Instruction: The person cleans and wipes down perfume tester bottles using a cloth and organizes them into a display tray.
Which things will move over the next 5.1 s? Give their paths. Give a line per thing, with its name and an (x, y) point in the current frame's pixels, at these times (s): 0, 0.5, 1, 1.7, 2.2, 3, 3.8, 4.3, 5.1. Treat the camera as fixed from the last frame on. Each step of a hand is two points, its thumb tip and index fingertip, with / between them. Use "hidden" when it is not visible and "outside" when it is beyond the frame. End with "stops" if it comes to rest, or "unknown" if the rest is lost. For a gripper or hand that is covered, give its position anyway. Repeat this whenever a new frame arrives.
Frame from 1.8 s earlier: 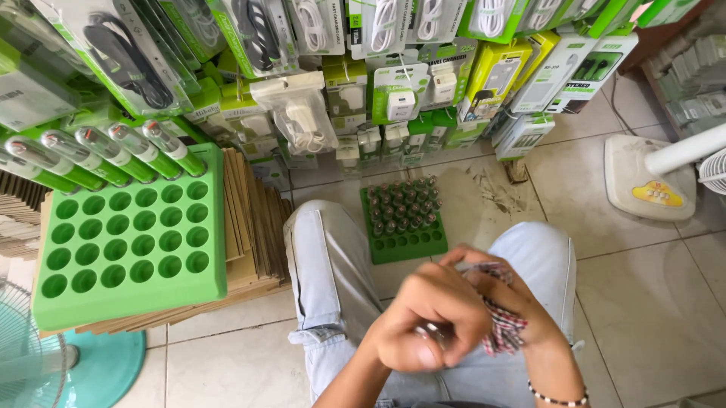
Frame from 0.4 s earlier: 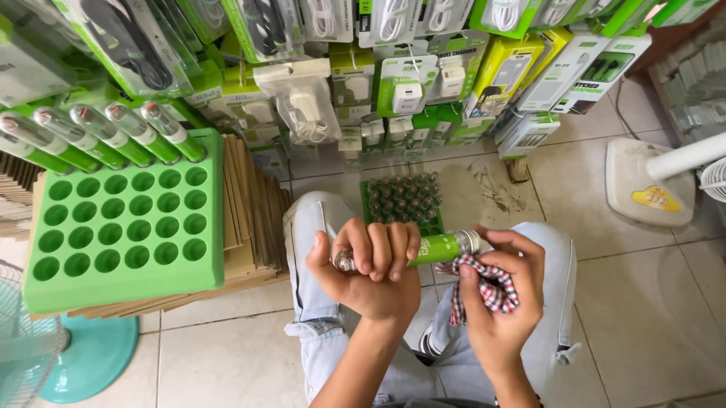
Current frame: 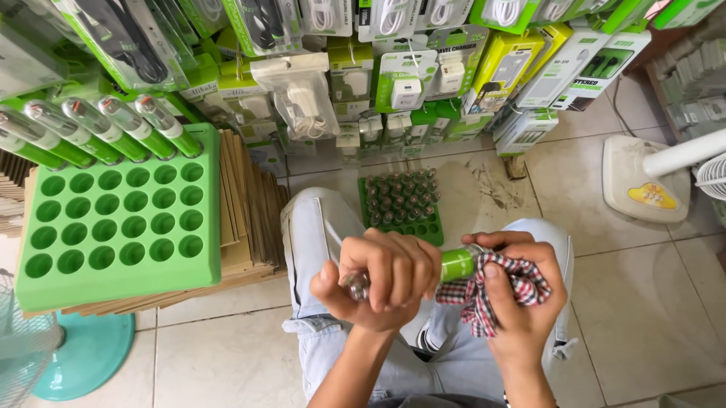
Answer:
red, white and black checkered cloth: (499, 289) (497, 292) (482, 307) (478, 290) (534, 262) (483, 254) (463, 246) (453, 270) (521, 278)
clear tube with green label: (422, 272) (438, 249) (427, 289) (429, 277) (467, 267) (457, 277) (453, 255) (439, 260) (461, 269)
left hand: (317, 258)/(370, 297) (352, 205)/(388, 223) (374, 298)/(404, 309) (381, 252)/(409, 291) (453, 301)/(465, 264) (458, 301)/(452, 261) (451, 305)/(434, 258) (455, 261)/(452, 233) (393, 244)/(405, 246)
right hand: (488, 261)/(502, 255) (482, 268)/(507, 247) (476, 271)/(449, 267) (478, 249)/(459, 247) (524, 235)/(522, 226) (484, 219)/(470, 236) (440, 238)/(448, 227) (428, 268)/(437, 247) (501, 253)/(499, 247)

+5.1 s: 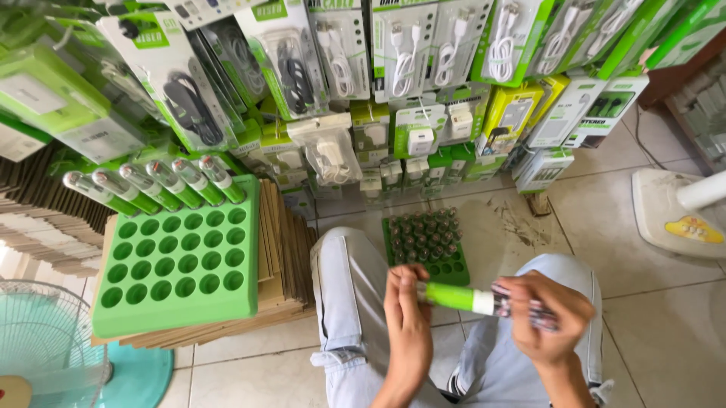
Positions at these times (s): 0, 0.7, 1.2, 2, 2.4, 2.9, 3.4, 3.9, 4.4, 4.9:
red, white and black checkered cloth: (528, 309) (349, 347) (363, 298) (165, 268) (64, 195) (66, 185) (88, 187) (98, 184) (134, 204) (310, 155)
clear tube with green label: (471, 300) (397, 339) (377, 290) (202, 224) (130, 178) (117, 174) (130, 177) (132, 179) (136, 189) (103, 204)
left hand: (407, 276)/(418, 278) (362, 334)/(373, 310) (284, 338)/(289, 310) (124, 300)/(26, 262) (78, 225)/outside (62, 201)/(6, 163) (78, 201)/(35, 165) (96, 196)/(58, 163) (95, 198)/(51, 165) (281, 137)/(272, 111)
right hand: (507, 285)/(505, 279) (321, 355)/(326, 320) (370, 308)/(362, 289) (170, 285)/(125, 221) (64, 206)/outside (44, 192)/(26, 169) (65, 193)/(55, 171) (79, 190)/(67, 170) (136, 210)/(99, 185) (301, 161)/(292, 131)

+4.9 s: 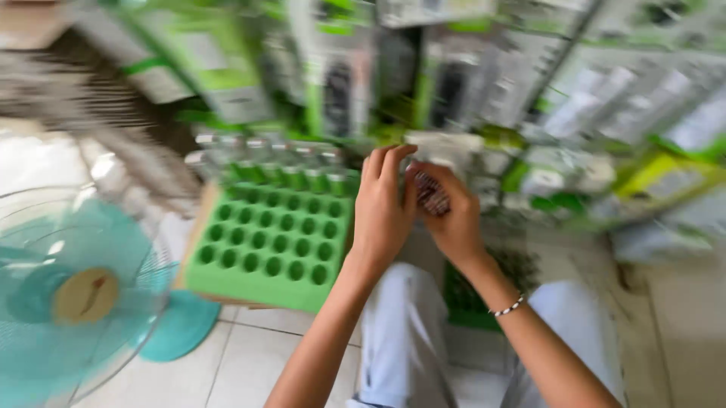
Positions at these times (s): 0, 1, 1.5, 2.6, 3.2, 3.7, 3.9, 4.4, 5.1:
red, white and black checkered cloth: (429, 193) (530, 311) (529, 305) (524, 314) (582, 290) outside outside outside outside
clear tube with green label: hidden hidden hidden (513, 304) (570, 278) (675, 340) (676, 377) (684, 369) (671, 373)
left hand: (407, 170)/(407, 142) (518, 300)/(519, 298) (515, 300)/(516, 294) (511, 304)/(509, 301) (572, 281)/(570, 263) (671, 329)/(654, 264) (661, 336)/(622, 277) (663, 362)/(620, 290) (625, 386)/(588, 291)
right hand: (416, 195)/(419, 165) (534, 314)/(535, 299) (532, 307)/(532, 301) (525, 316)/(527, 301) (574, 276)/(581, 268) outside outside outside outside

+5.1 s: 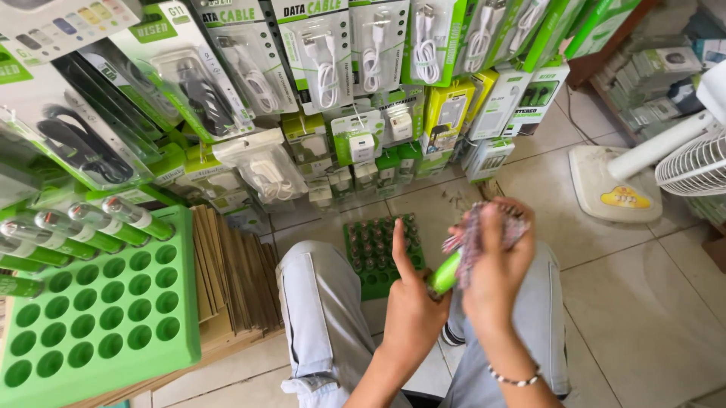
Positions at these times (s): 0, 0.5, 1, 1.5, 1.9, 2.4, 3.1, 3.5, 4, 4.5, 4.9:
red, white and black checkered cloth: (482, 238) (481, 301) (436, 283) (503, 273) (469, 282) (450, 261) (425, 301) (431, 274) (418, 268) (426, 277) (509, 224)
clear tube with green label: (459, 261) (469, 288) (455, 272) (465, 298) (448, 289) (453, 257) (410, 271) (417, 254) (399, 259) (401, 268) (375, 254)
left hand: (447, 286)/(390, 227) (466, 338)/(458, 286) (450, 301)/(385, 238) (475, 336)/(450, 268) (451, 304)/(381, 242) (423, 295)/(373, 216) (419, 281)/(430, 249) (429, 269)/(419, 222) (412, 273)/(403, 232) (421, 268)/(414, 252) (354, 270)/(337, 279)
right hand: (490, 208)/(492, 203) (496, 296)/(473, 278) (427, 261)/(434, 253) (507, 211)/(495, 246) (467, 270)/(477, 232) (425, 250)/(441, 245) (401, 306)/(397, 267) (411, 270)/(420, 237) (402, 277)/(407, 245) (403, 271)/(410, 241) (503, 202)/(508, 207)

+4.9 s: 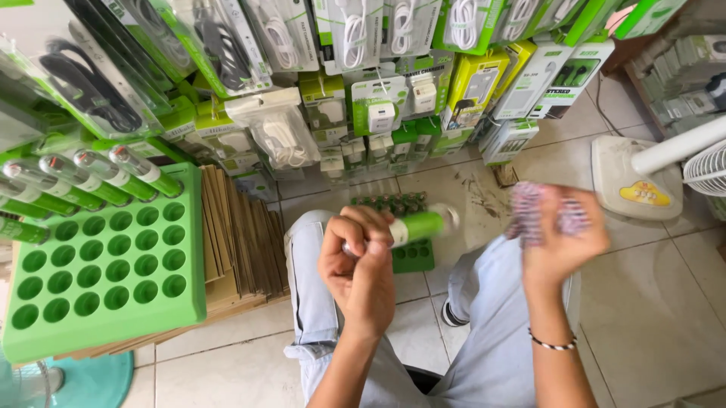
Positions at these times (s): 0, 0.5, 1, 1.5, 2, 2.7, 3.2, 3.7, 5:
red, white and black checkered cloth: (544, 215) (484, 263) (528, 284) (544, 237) (504, 263) (528, 276) (532, 256) (504, 278) (498, 269)
clear tube with green label: (406, 230) (442, 236) (471, 265) (460, 236) (457, 227) (469, 244) (462, 250) (441, 237) (434, 244)
left hand: (383, 245)/(362, 252) (404, 272)/(387, 291) (421, 304)/(409, 338) (450, 236)/(427, 278) (411, 241)/(391, 270) (420, 258)/(400, 291) (455, 275)/(414, 296) (337, 204)/(365, 237) (386, 219)/(399, 241)
right hand: (543, 191)/(547, 197) (459, 238)/(473, 230) (518, 255)/(531, 251) (539, 206)/(549, 213) (487, 228)/(506, 222) (504, 239)/(522, 235) (519, 227)/(531, 223) (481, 243)/(501, 245) (478, 241)/(487, 240)

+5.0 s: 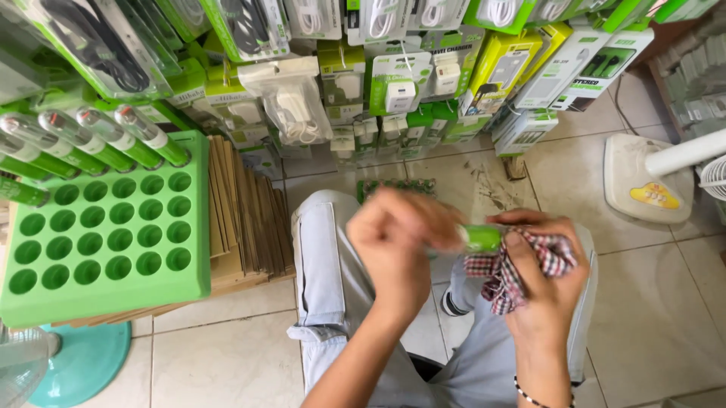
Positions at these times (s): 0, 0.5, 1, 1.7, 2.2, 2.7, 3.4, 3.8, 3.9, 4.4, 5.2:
red, white and black checkered cloth: (522, 266) (526, 288) (518, 277) (550, 307) (551, 312) (556, 318) (558, 296) (559, 301) (551, 308) (609, 350) (451, 307)
clear tube with green label: (459, 237) (457, 255) (485, 305) (485, 301) (488, 299) (518, 311) (496, 256) (495, 247) (484, 253) (537, 303) (491, 359)
left hand: (419, 207)/(426, 232) (361, 225)/(385, 240) outside/(427, 376) outside/(479, 393) outside/(475, 405) outside (378, 249)/(430, 236) (399, 250)/(421, 227) (402, 239)/(423, 236) (446, 285)/(475, 321) outside/(522, 394)
right hand: (501, 235)/(512, 235) (514, 258)/(539, 258) (501, 246)/(504, 238) (512, 280)/(522, 271) (511, 295)/(522, 284) (560, 293)/(555, 285) (552, 257)/(569, 267) (544, 259)/(565, 273) (536, 265)/(562, 276) (601, 327)/(621, 316) (529, 259)/(528, 252)

